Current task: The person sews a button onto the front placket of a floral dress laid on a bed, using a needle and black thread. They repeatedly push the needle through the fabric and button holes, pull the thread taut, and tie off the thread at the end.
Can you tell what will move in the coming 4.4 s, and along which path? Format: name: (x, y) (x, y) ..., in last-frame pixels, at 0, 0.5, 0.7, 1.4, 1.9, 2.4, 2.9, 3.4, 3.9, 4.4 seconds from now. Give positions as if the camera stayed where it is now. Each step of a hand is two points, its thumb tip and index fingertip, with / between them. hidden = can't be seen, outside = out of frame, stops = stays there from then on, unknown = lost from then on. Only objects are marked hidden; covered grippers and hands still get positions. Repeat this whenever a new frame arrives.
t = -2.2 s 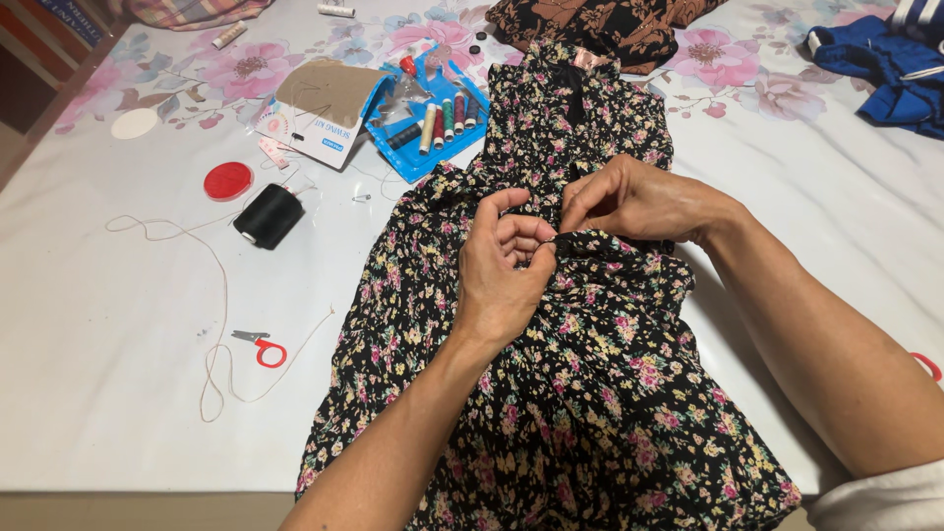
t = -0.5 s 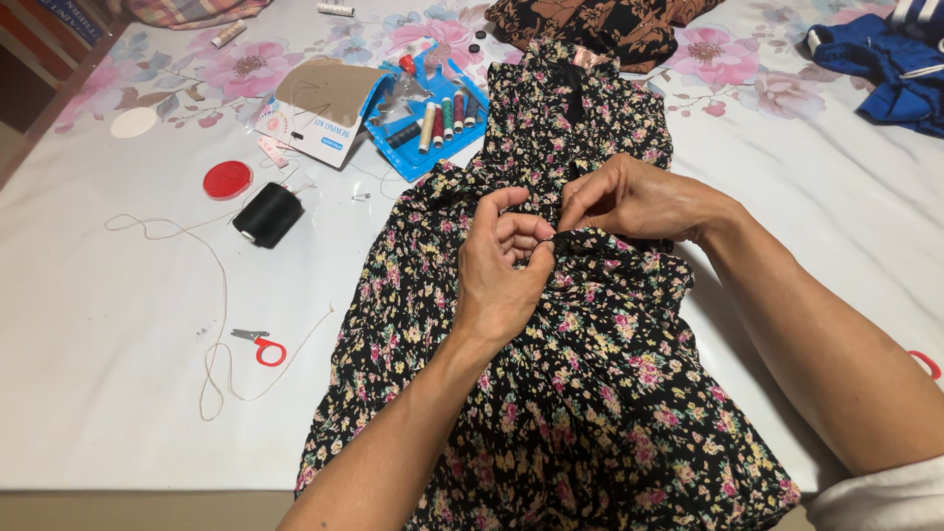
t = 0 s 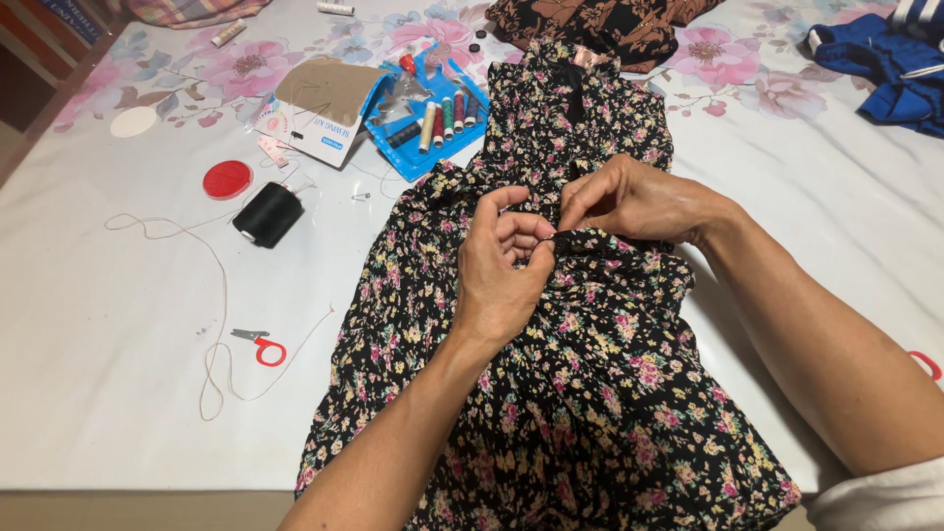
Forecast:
sewing needle with black thread: (558, 232) (558, 233) (558, 234) (559, 232) (559, 231) (560, 231) (573, 250) (571, 239) (573, 237) (572, 216)
left hand: (546, 244)/(526, 194) (547, 248)/(528, 195) (548, 247)/(531, 193) (546, 246)/(530, 194) (547, 246)/(531, 194) (546, 247)/(532, 194) (545, 248)/(524, 198) (556, 251)/(529, 198) (556, 250)/(546, 210) (561, 253)/(562, 241)
right hand: (575, 238)/(559, 240) (573, 234)/(557, 237) (574, 238)/(557, 240) (575, 237)/(559, 239) (575, 240)/(559, 240) (574, 232)/(563, 236) (583, 253)/(579, 253) (578, 242)/(580, 243) (580, 240)/(582, 242) (581, 218)/(578, 220)

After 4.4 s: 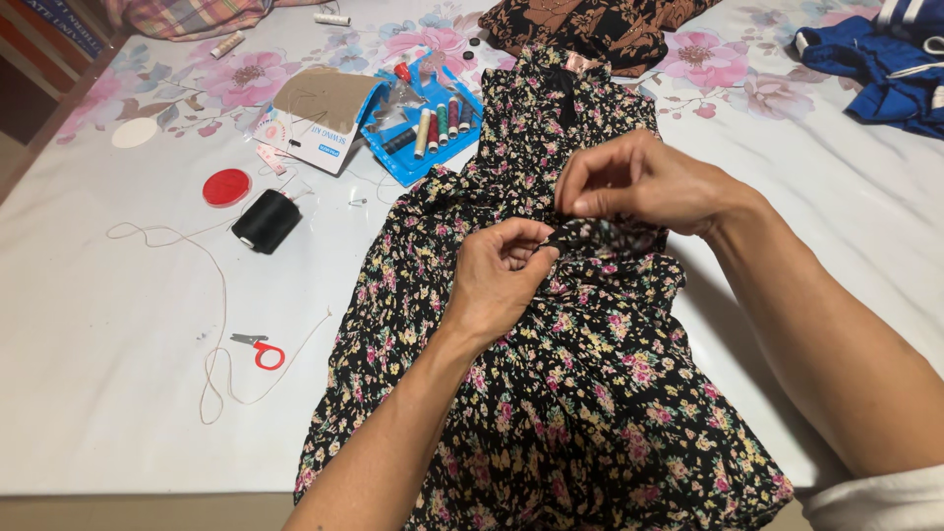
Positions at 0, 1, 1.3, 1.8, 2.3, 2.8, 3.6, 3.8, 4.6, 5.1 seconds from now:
sewing needle with black thread: (565, 215) (564, 237) (563, 238) (562, 239) (560, 239) (558, 236) stops
right hand: (573, 218)/(570, 219) (577, 240)/(562, 242) (574, 241)/(559, 245) (572, 246)/(558, 248) (572, 247)/(560, 249) (564, 242)/(557, 246) (560, 232)/(553, 237) (561, 233)/(552, 238) (568, 236)/(557, 243) (559, 237)/(553, 238)

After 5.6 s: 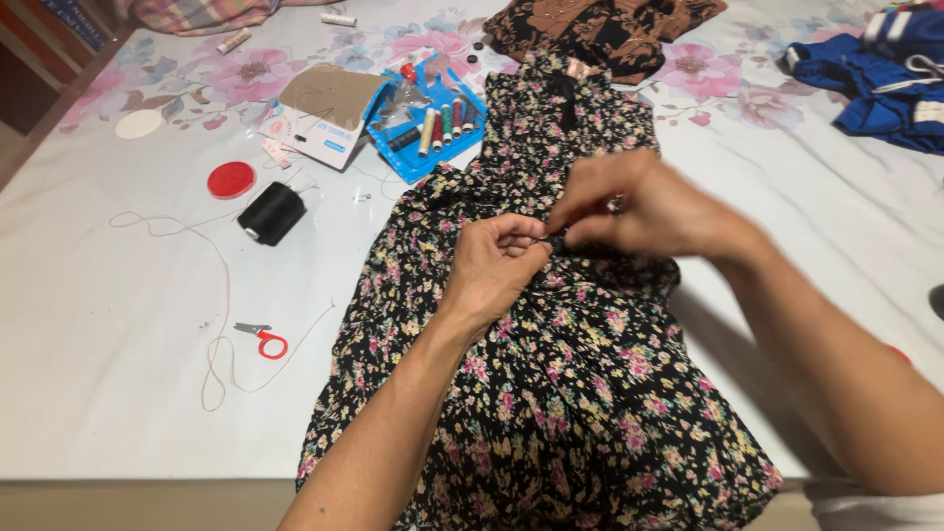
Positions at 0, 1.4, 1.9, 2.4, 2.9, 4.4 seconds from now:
sewing needle with black thread: (558, 236) (658, 301) (558, 227) (567, 233) (561, 235) hidden
left hand: (546, 249)/(549, 237) (539, 244)/(536, 233) (543, 243)/(540, 228) (538, 242)/(535, 226) (537, 241)/(540, 229) (502, 186)/(524, 172)
right hand: (566, 236)/(554, 223) (675, 307)/(668, 308) (564, 234)/(563, 230) (569, 241)/(575, 233) (568, 239)/(569, 235) (608, 179)/(592, 170)

